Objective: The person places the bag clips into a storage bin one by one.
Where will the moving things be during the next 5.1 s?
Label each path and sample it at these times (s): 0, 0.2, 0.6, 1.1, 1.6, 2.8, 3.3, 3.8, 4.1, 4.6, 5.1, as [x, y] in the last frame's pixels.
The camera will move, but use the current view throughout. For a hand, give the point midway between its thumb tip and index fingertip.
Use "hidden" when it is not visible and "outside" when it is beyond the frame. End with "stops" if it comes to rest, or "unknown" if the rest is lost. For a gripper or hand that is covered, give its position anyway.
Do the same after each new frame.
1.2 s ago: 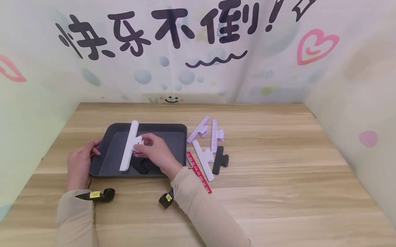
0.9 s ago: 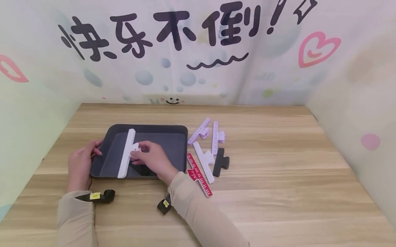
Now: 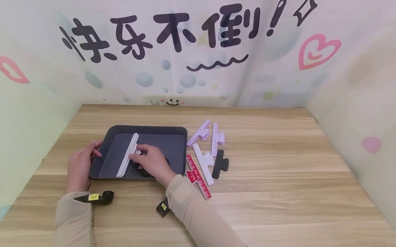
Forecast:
large white bag clip: [129, 155] [130, 154] [130, 155] [123, 157] [114, 156] stops
right hand: [132, 151] [131, 152] [130, 155] [129, 158] [128, 158] [140, 147] [155, 146] [176, 145] [188, 143] [213, 142] [227, 144]

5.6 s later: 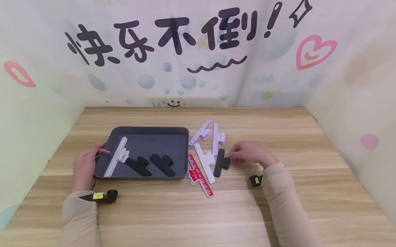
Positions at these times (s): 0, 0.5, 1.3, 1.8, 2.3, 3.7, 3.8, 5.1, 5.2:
black bag clip: [220, 163] [220, 163] [224, 163] [230, 160] [234, 157] [219, 139] [219, 139] [188, 136] [186, 137]
right hand: [228, 158] [228, 164] [228, 160] [232, 156] [236, 153] [223, 137] [222, 136] [193, 134] [191, 135]

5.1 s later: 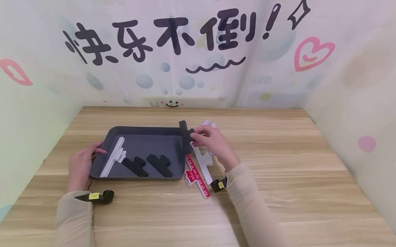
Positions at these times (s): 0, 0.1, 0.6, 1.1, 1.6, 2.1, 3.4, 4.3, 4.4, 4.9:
black bag clip: [186, 137] [184, 137] [173, 139] [161, 141] [150, 143] [140, 146] [137, 150] stops
right hand: [191, 135] [189, 135] [179, 136] [167, 139] [155, 142] [145, 145] [142, 148] [143, 149] [142, 149] [139, 149]

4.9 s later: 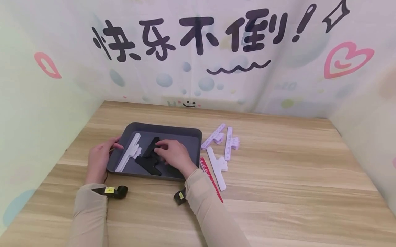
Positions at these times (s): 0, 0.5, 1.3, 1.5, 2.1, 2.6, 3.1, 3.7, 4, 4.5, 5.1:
right hand: [155, 148] [153, 150] [157, 143] [160, 140] [182, 137] [201, 137] [216, 134] [236, 132] [241, 134] [238, 139] [235, 142]

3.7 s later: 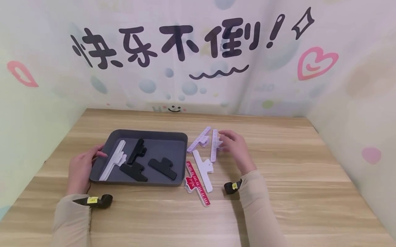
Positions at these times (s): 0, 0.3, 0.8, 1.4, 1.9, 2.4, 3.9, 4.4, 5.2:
lavender bag clip: [215, 145] [215, 145] [215, 145] [215, 145] [217, 147] [219, 151] [215, 143] [209, 141] [197, 140]
right hand: [219, 134] [225, 136] [222, 140] [220, 144] [222, 143] [223, 142] [221, 138] [214, 137] [203, 136]

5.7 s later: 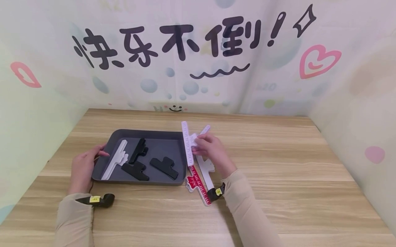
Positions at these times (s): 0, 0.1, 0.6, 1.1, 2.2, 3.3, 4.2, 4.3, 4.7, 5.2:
lavender bag clip: [189, 143] [187, 143] [180, 144] [177, 148] [171, 162] [169, 164] [167, 164] [167, 164] [167, 164] [171, 162]
right hand: [194, 140] [193, 140] [186, 141] [182, 146] [174, 159] [175, 162] [175, 163] [175, 163] [175, 163] [184, 156]

